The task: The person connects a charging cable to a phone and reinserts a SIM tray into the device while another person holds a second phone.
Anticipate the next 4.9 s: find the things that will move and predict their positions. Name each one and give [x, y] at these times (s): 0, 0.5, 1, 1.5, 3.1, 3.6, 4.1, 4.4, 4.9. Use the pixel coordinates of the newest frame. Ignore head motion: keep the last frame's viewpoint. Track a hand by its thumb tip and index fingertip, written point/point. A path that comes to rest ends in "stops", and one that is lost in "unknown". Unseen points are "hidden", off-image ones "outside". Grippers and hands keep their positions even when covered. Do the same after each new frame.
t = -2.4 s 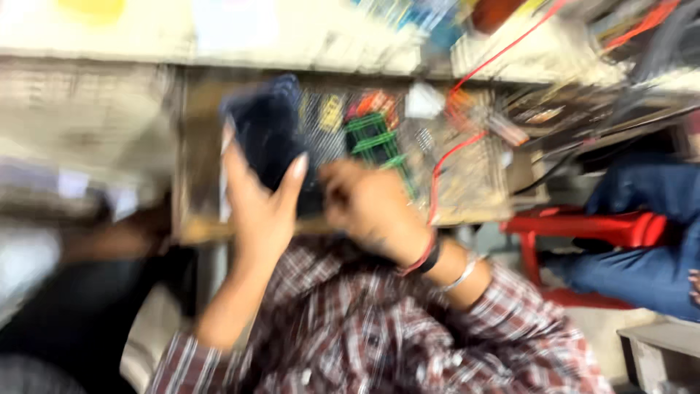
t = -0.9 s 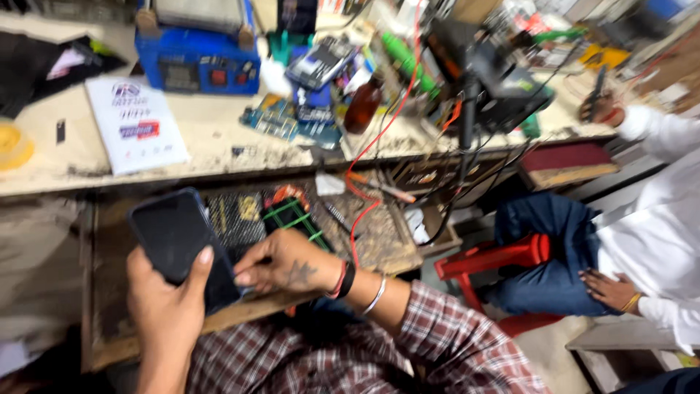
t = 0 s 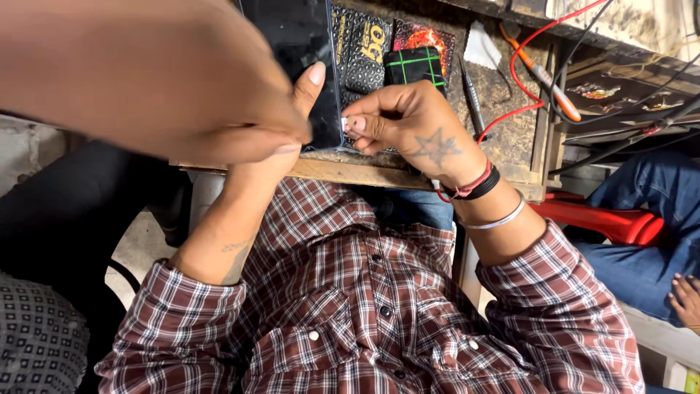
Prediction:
black smartphone with blue edges: [295, 60] [308, 134] [289, 79] [347, 86] stops
SIM tray with white SIM card: [348, 125] [356, 113] [365, 107] [360, 94] [393, 89] [398, 90] [398, 94] [412, 79] [410, 81]
left hand: [323, 57]/[290, 35] [340, 108]/[338, 97] [312, 80]/[309, 66] [356, 101]/[347, 95] outside outside outside [388, 63]/[384, 53] [372, 46]/[363, 38]
right hand: [354, 122]/[346, 117] [368, 110]/[358, 109] [374, 107]/[370, 104] [367, 92]/[368, 93] [412, 91]/[403, 88] [414, 91]/[403, 91] [415, 98]/[403, 95] [424, 89]/[418, 85] [423, 90]/[417, 87]

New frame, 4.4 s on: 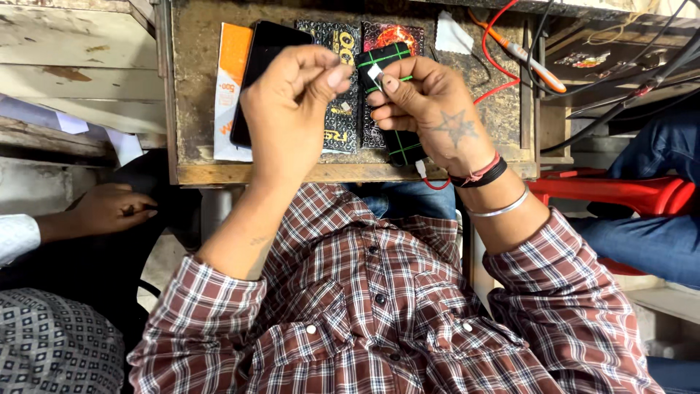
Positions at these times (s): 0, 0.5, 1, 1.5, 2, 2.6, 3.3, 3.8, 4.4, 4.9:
black smartphone with blue edges: [260, 71] [260, 71] [260, 71] [260, 71] [260, 71] [260, 71] [260, 71] [260, 71] [275, 92] [269, 93]
SIM tray with white SIM card: [376, 73] [375, 76] [381, 74] [381, 70] [377, 73] [376, 80] [373, 83] [373, 88] [383, 84] [377, 97]
left hand: [343, 62]/[339, 53] [332, 49]/[324, 43] [369, 81]/[368, 75] [376, 79]/[364, 67] [374, 79]/[366, 65] [375, 86]/[371, 76] [373, 91]/[370, 82] [372, 93]/[367, 82] [284, 93]/[239, 34] [291, 89]/[243, 36]
right hand: [389, 81]/[384, 79] [389, 83]/[384, 81] [392, 83]/[386, 83] [393, 81]/[385, 81] [389, 83]/[382, 80] [388, 87]/[381, 85] [387, 87]/[380, 88] [383, 93]/[377, 94] [394, 89]/[389, 89] [388, 99]/[384, 99]

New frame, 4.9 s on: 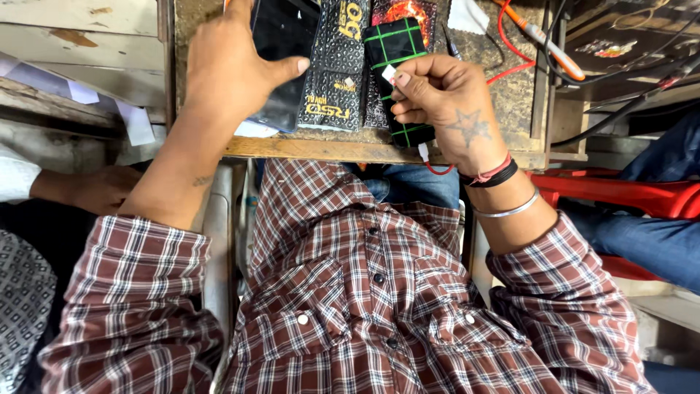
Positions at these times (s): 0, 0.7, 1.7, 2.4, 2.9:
black smartphone with blue edges: [279, 57] [310, 69] [317, 75] [307, 74] [307, 75]
SIM tray with white SIM card: [390, 74] [355, 117] [359, 124] [356, 115] [357, 117]
left hand: [300, 61]/outside [316, 42]/[307, 20] [331, 52]/outside [323, 46]/outside [321, 55]/[273, 20]
right hand: [402, 77]/[398, 77] [370, 112]/[367, 109] [369, 120]/[367, 117] [362, 109]/[363, 110] [360, 112]/[363, 111]

